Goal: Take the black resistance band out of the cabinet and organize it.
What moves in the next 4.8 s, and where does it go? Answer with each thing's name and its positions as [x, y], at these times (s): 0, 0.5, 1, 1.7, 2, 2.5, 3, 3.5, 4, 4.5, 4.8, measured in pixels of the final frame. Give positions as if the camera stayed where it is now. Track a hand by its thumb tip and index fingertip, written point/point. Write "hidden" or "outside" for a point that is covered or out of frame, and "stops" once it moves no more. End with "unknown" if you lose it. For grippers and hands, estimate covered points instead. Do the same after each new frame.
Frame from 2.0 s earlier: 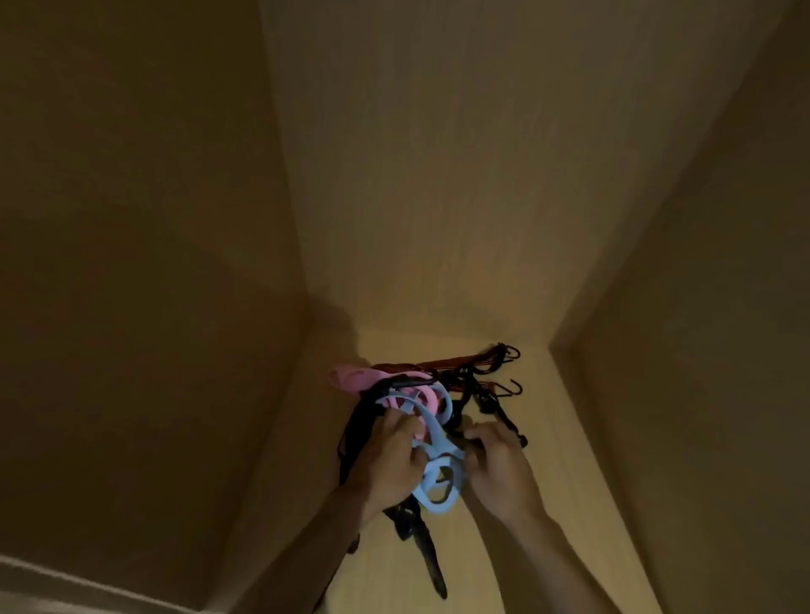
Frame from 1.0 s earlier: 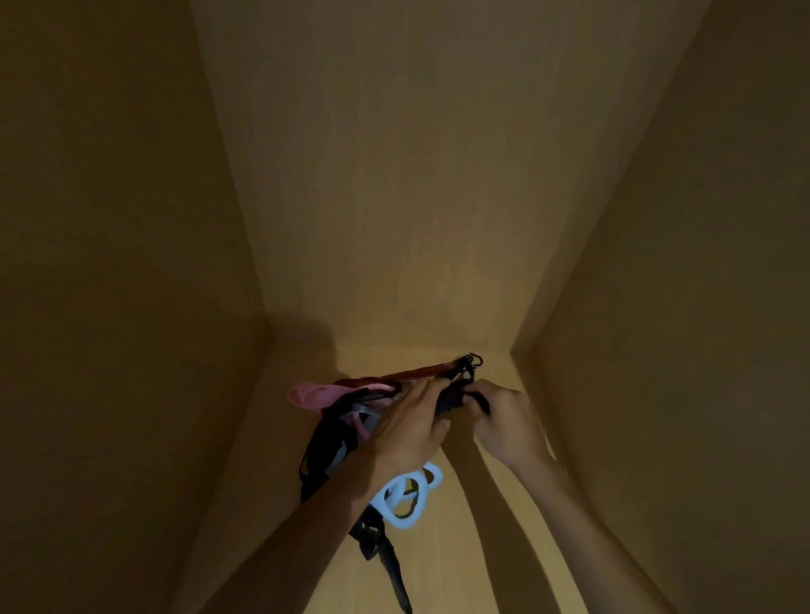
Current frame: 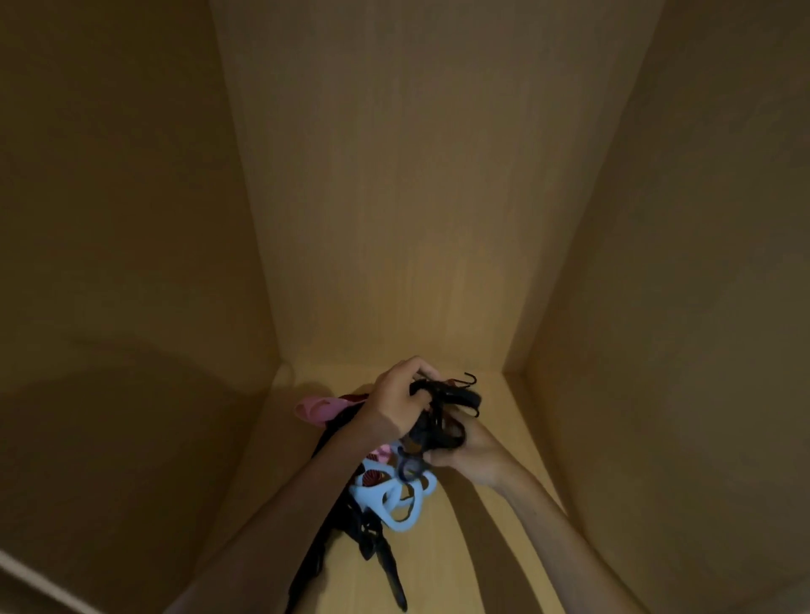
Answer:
black resistance band with hooks: [439, 418] [435, 402] [445, 421] [448, 444] [449, 438] [450, 429] [456, 413] [455, 413] [465, 418] [452, 425] [452, 425]
left hand: [420, 387]/[436, 381] [400, 399]/[398, 397] [422, 417]/[442, 415] [409, 426]/[432, 412] [418, 436]/[441, 413] [399, 435]/[414, 437] [412, 401]/[418, 404] [435, 414]/[441, 406] [441, 401]/[448, 389] [451, 391]/[462, 378] [432, 375]/[441, 367]
right hand: [426, 454]/[417, 421] [457, 412]/[453, 417] [452, 399]/[438, 405] [442, 481]/[431, 413] [430, 462]/[424, 430] [441, 441]/[453, 440] [463, 439]/[468, 436] [440, 414]/[451, 416] [438, 418]/[439, 386] [403, 459]/[402, 436] [431, 441]/[421, 428]

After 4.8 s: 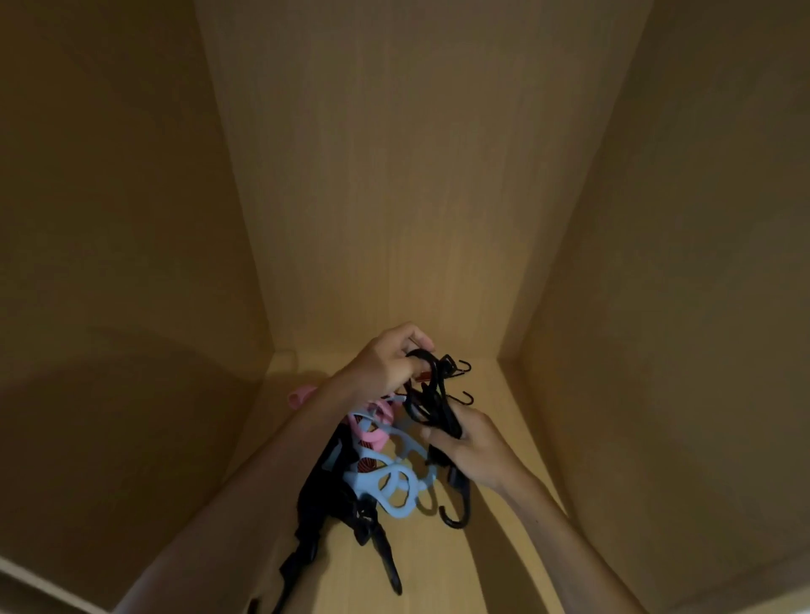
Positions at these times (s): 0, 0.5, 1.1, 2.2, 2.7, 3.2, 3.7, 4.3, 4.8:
black resistance band with hooks: [437, 408] [522, 448] [541, 468] [529, 488] stops
black resistance band with hooks: [314, 504] [314, 504] [314, 504] [312, 471] [301, 469] [282, 443] [308, 408] [357, 376] [381, 406]
left hand: [423, 361]/[432, 353] [429, 403]/[431, 393] [402, 451]/[407, 447] [320, 486]/[320, 474] [299, 458]/[307, 465] [321, 448]/[330, 412] [312, 401]/[317, 400] [346, 345]/[355, 341] [370, 352]/[383, 349]
right hand: [422, 427]/[412, 413] [513, 458]/[507, 451] [522, 496]/[538, 448] [338, 508]/[343, 482] [345, 465]/[335, 428] [330, 416]/[316, 408] [336, 421]/[338, 420] [343, 402]/[351, 392] [370, 424]/[365, 421]

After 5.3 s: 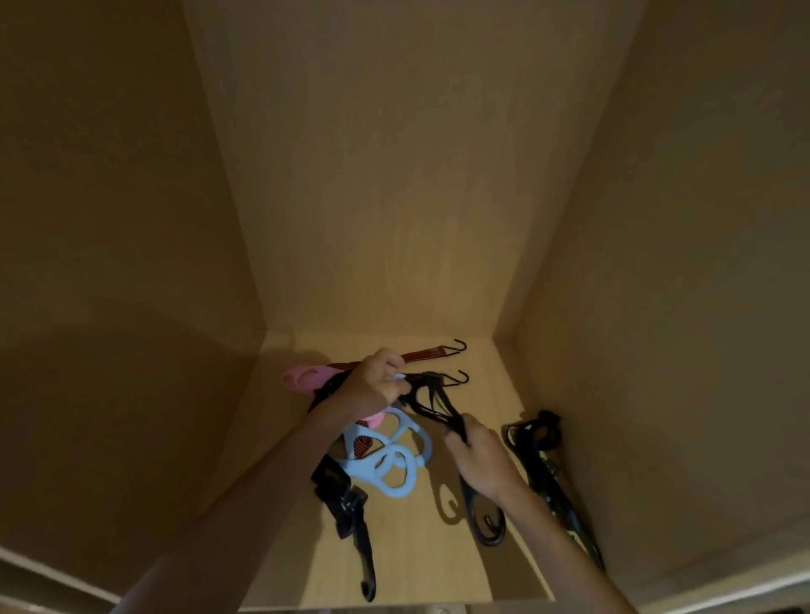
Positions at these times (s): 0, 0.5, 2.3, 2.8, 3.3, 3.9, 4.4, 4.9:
black resistance band with hooks: [456, 428] [500, 449] stops
black resistance band with hooks: [335, 484] [335, 484] [339, 422] [374, 379] [385, 397] [395, 408] [395, 375] [390, 430]
left hand: [406, 382]/[402, 365] [383, 430]/[382, 430] [318, 432]/[331, 431] [352, 374]/[353, 365] [345, 396]/[352, 401] [360, 373]/[364, 376] [357, 380]/[363, 384] [342, 411]/[343, 396]
right hand: [445, 427]/[446, 433] [491, 485]/[514, 455] [349, 420]/[345, 414] [386, 376]/[384, 376] [394, 399]/[387, 409] [407, 460]/[403, 470] [399, 379]/[389, 377] [397, 447]/[397, 458]

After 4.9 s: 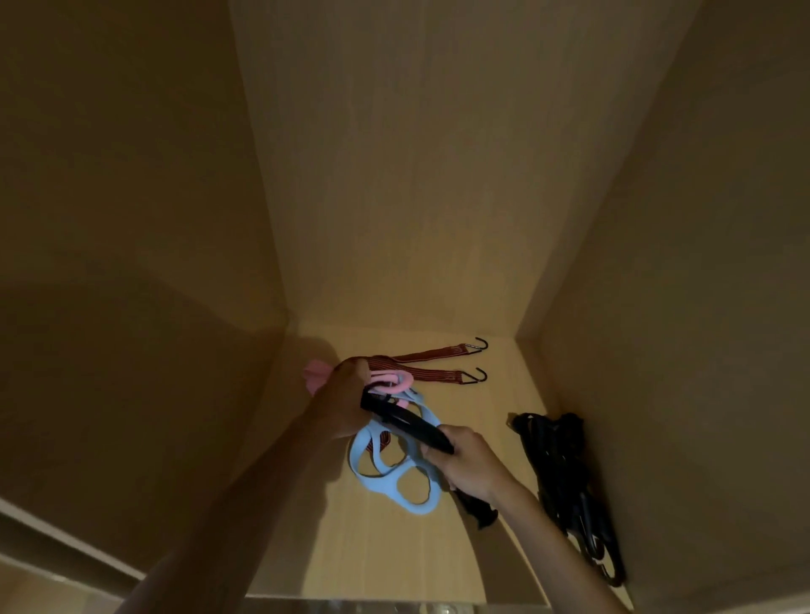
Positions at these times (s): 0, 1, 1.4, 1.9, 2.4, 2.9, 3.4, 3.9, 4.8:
black resistance band with hooks: [418, 428] [416, 431] [415, 436] [415, 432] [398, 384] [387, 357] [421, 369] [416, 379] [413, 389]
left hand: [366, 406]/[367, 391] [363, 377]/[376, 373] [386, 377]/[389, 382] [368, 370]/[373, 363] [347, 385]/[366, 382] [367, 348]/[376, 344] [402, 347]/[400, 351] [407, 365]/[406, 361] [406, 363]/[407, 362]
right hand: [422, 445]/[423, 456] [414, 443]/[409, 443] [416, 449]/[410, 447] [414, 445]/[410, 447] [394, 382]/[384, 382] [377, 379]/[397, 383] [410, 397]/[414, 391] [402, 413]/[393, 398] [381, 426]/[381, 403]

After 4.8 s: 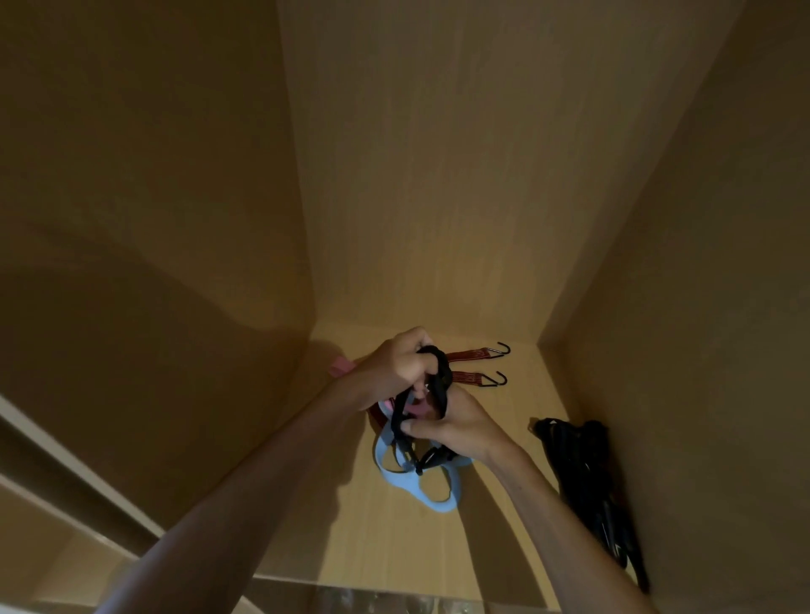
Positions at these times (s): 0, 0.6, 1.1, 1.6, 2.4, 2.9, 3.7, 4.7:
black resistance band with hooks: [434, 390] [432, 415] [512, 444] [530, 450] [532, 459] stops
red striped band with hooks: [463, 366] [463, 366] [463, 366] [463, 366] [463, 366] [463, 366] [368, 346] [389, 292]
light blue loop resistance band: [414, 466] [414, 466] [414, 466] [414, 466] [414, 448] [409, 455] [368, 450] [387, 462]
pink loop resistance band: [346, 368] [346, 368] [346, 368] [346, 368] [346, 368] [379, 369] [344, 386] [364, 377]
left hand: [429, 363]/[430, 362] [396, 365]/[400, 359] [431, 404]/[439, 397] [411, 421]/[423, 421] [374, 411]/[376, 411] [386, 402]/[396, 371] [321, 427]/[317, 408] [406, 333]/[390, 284]
right hand: [403, 424]/[403, 402] [422, 445]/[419, 446] [503, 456]/[505, 458] [521, 499]/[533, 475] [470, 444]/[468, 428] [397, 406]/[404, 365] [389, 366]/[381, 361] [414, 308]/[406, 299]

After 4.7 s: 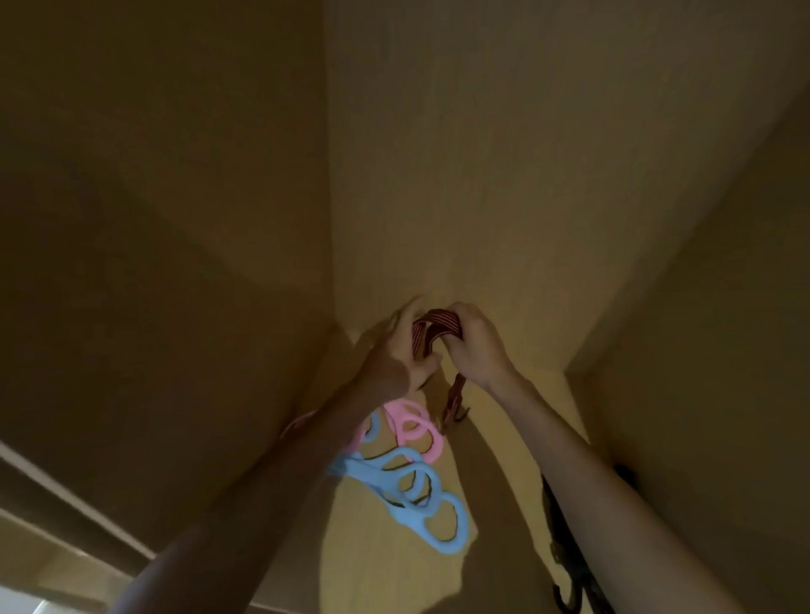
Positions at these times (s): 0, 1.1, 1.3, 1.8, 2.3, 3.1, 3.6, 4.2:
red striped band with hooks: [437, 325] [466, 361] [472, 381] [488, 429] [511, 489] [498, 496] [500, 512] [498, 534]
light blue loop resistance band: [400, 486] [400, 486] [400, 486] [400, 486] [400, 486] [400, 486] [400, 486] [380, 474]
left hand: [439, 357]/[424, 304] [462, 358]/[458, 349] [470, 352]/[471, 349] [452, 364]/[458, 358] [430, 425]/[436, 419] [408, 443]/[408, 431] [393, 439]/[396, 432] [360, 463]/[377, 440]
right hand: [448, 331]/[440, 320] [472, 369]/[466, 381] [454, 396]/[452, 389] [453, 447]/[450, 437] [495, 499]/[517, 494] [486, 495]/[501, 490] [491, 457]/[512, 439] [385, 499]/[387, 469]

